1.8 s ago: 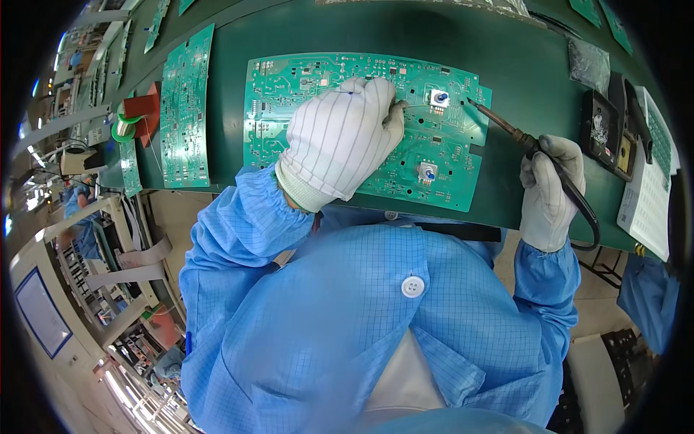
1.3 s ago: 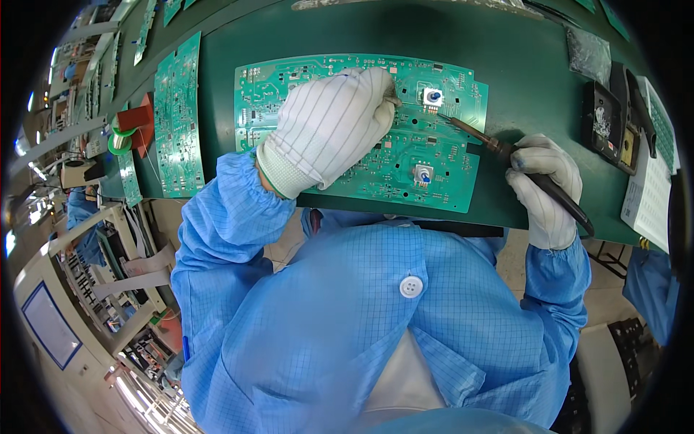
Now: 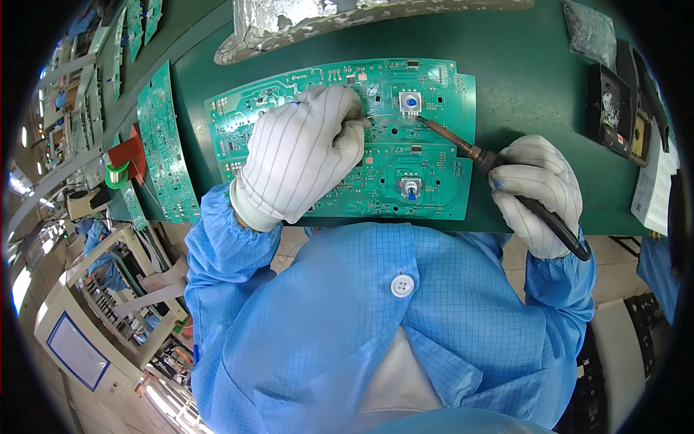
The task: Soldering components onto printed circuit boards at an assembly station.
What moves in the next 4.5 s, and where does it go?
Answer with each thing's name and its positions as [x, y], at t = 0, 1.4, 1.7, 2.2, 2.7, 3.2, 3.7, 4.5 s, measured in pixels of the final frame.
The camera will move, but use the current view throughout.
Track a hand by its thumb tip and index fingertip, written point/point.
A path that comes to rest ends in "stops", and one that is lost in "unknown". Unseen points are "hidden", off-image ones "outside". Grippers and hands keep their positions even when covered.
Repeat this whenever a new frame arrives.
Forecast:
black-handled soldering iron: [493, 164] [488, 165] [483, 166] [481, 165] [480, 166] [483, 169] [542, 154] [507, 195]
piece of solder wire: [372, 117] [379, 113] [380, 112] [382, 113] [384, 112] [388, 112] [390, 149] [418, 118]
left hand: [353, 118]/[345, 112] [354, 119]/[352, 109] [361, 119]/[353, 109] [366, 120]/[358, 109] [358, 120]/[358, 106] [372, 116]/[366, 103] [354, 162]/[355, 156] [388, 118]/[374, 90]
right hand: [495, 194]/[501, 179] [483, 195]/[484, 178] [480, 193]/[480, 179] [479, 194]/[476, 180] [478, 194]/[473, 182] [483, 195]/[481, 182] [541, 170]/[545, 150] [490, 194]/[506, 193]

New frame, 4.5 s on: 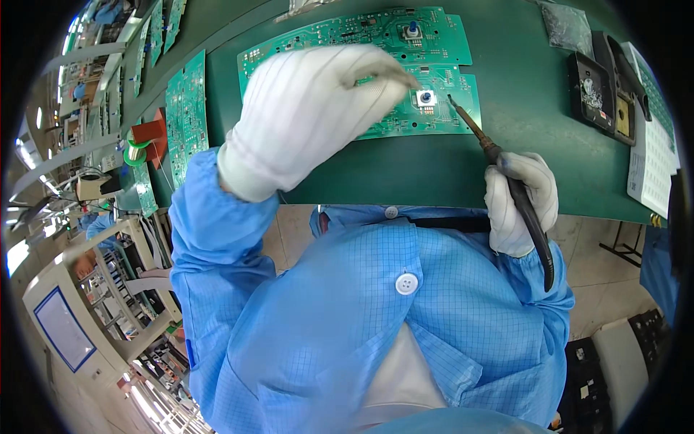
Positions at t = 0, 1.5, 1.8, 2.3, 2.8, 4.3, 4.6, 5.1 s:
black-handled soldering iron: [503, 165] [493, 162] [492, 161] [492, 162] [491, 162] [431, 189] stops
piece of solder wire: [421, 88] [433, 73] [434, 76] [439, 74] [439, 77] [388, 96] [390, 99] [390, 101]
left hand: [397, 85]/[387, 68] [420, 62]/[421, 45] [427, 69]/[428, 45] [410, 93]/[386, 80] [435, 103]/[378, 76] [374, 95]/[359, 95] [369, 100]/[359, 98] [374, 103]/[366, 98]
right hand: [489, 168]/[502, 160] [478, 164]/[487, 157] [479, 164]/[491, 155] [478, 165]/[488, 155] [479, 166]/[489, 156] [419, 157]/[419, 149] stops

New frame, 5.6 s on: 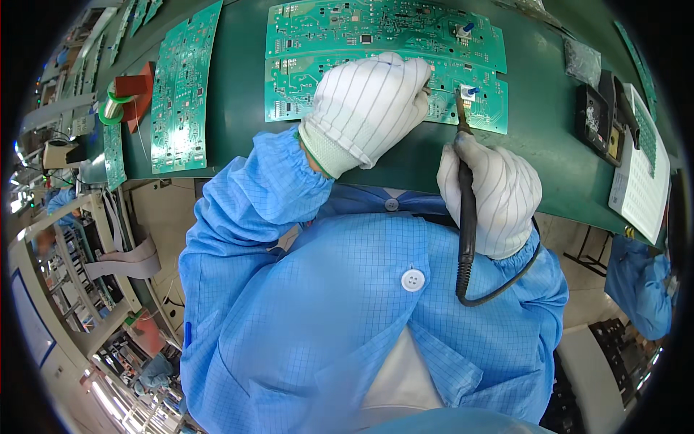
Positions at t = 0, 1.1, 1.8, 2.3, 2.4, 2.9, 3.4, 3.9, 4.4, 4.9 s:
black-handled soldering iron: [465, 179] [522, 186] [541, 139] [527, 149] [521, 149] [517, 147] [516, 150] [511, 153] [511, 152] [505, 153]
piece of solder wire: [433, 89] [485, 85] [421, 102] [426, 101] [425, 98] [427, 96] [418, 96] [418, 100] [421, 102] [424, 101]
left hand: [414, 87]/[416, 77] [488, 103]/[424, 63] [401, 102]/[392, 102] [407, 103]/[401, 99] [405, 100]/[400, 92] [408, 97]/[406, 85] [397, 93]/[400, 84] [399, 96]/[397, 90] [402, 100]/[402, 95] [406, 99]/[404, 94]
right hand: [454, 146]/[462, 137] [511, 168]/[519, 165] [546, 139]/[542, 130] [530, 162]/[534, 147] [523, 169]/[528, 153] [519, 169]/[523, 150] [511, 173]/[518, 157] [506, 174]/[512, 158] [506, 177]/[513, 162] [498, 176]/[504, 162]

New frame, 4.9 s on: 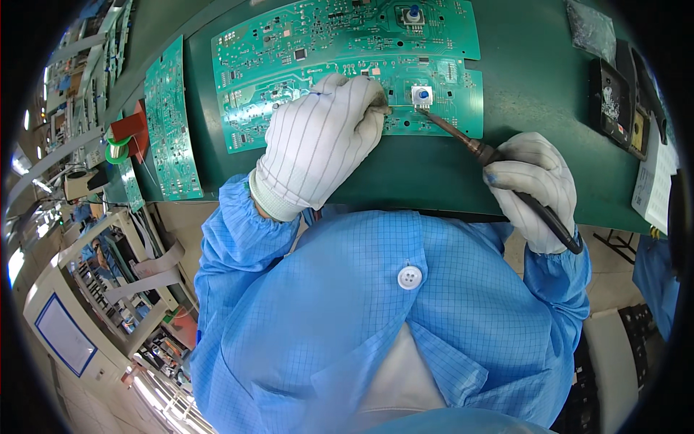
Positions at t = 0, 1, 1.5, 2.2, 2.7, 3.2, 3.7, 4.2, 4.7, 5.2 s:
black-handled soldering iron: [493, 158] [487, 161] [488, 161] [490, 162] [485, 162] [493, 163] [504, 154] [606, 158] [541, 155] [514, 142]
left hand: [372, 108]/[369, 102] [377, 108]/[374, 95] [380, 107]/[378, 95] [382, 109]/[384, 94] [378, 108]/[376, 97] [374, 108]/[376, 99] [376, 107]/[377, 97] [379, 105]/[376, 94] [382, 102]/[373, 96] [386, 102]/[373, 95]
right hand: [487, 185]/[489, 172] [485, 186]/[484, 175] [484, 188]/[484, 176] [485, 186]/[484, 176] [483, 184]/[478, 177] [487, 186]/[489, 176] [500, 183]/[499, 165] [603, 171]/[607, 152] [548, 186]/[548, 162] [521, 177]/[520, 149]

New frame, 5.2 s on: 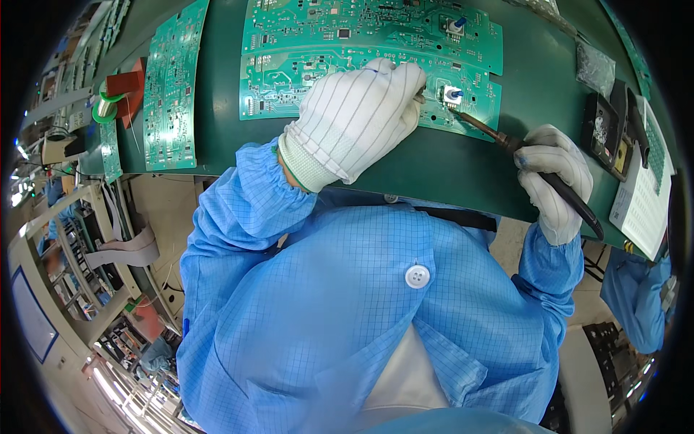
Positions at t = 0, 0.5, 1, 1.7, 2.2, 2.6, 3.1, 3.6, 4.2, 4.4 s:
black-handled soldering iron: [520, 150] [621, 204] [616, 187] [593, 151] [592, 148] [592, 148] [591, 143] [598, 151] stops
piece of solder wire: [428, 99] [469, 130] [447, 116] outside outside [319, 2] outside [303, 7] [289, 12] [299, 14]
green double circuit board panel with blue knobs: [373, 50] [373, 50] [373, 50] [373, 50] [373, 50] [373, 50] [435, 74] [442, 98] [435, 113] [435, 110]
left hand: [411, 97]/[403, 88] [449, 121]/[449, 115] [416, 117]/[419, 96] [297, 24]/[296, 5] [300, 28]/[292, 2] [305, 28]/[307, 3] [334, 13]/outside [327, 53]/[313, 39] [321, 56]/[307, 43] [335, 68]/[317, 49]
right hand: [524, 180]/[525, 156] [610, 202]/[619, 196] [611, 190]/[618, 182] [586, 154]/[592, 142] [587, 149]/[592, 137] [590, 154]/[594, 143] [586, 154]/[599, 146] [598, 157]/[605, 147] stops

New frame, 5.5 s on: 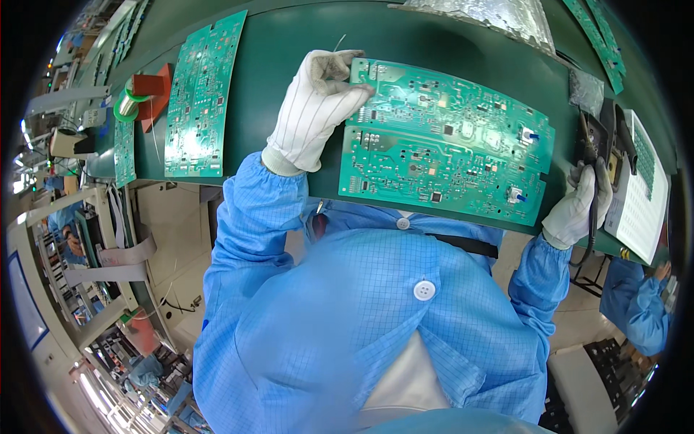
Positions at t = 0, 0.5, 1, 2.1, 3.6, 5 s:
black-handled soldering iron: [591, 161] [633, 202] [631, 159] [628, 153] stops
piece of solder wire: [338, 44] [305, 52] [317, 54] [321, 61] [364, 63] hidden
green double circuit board panel with blue knobs: [451, 140] [438, 142] [455, 145] [464, 137] [450, 145] [464, 72]
left hand: [361, 107]/[360, 84] [348, 93]/[325, 70] [348, 101]/[329, 80] [337, 108]/[323, 87] [368, 103]/[354, 66] unknown
right hand: [591, 170]/[597, 162] [638, 216]/[637, 206] [624, 178]/[633, 167] [549, 165]/[553, 147] [542, 168]/[558, 139] [593, 64]/[660, 135]

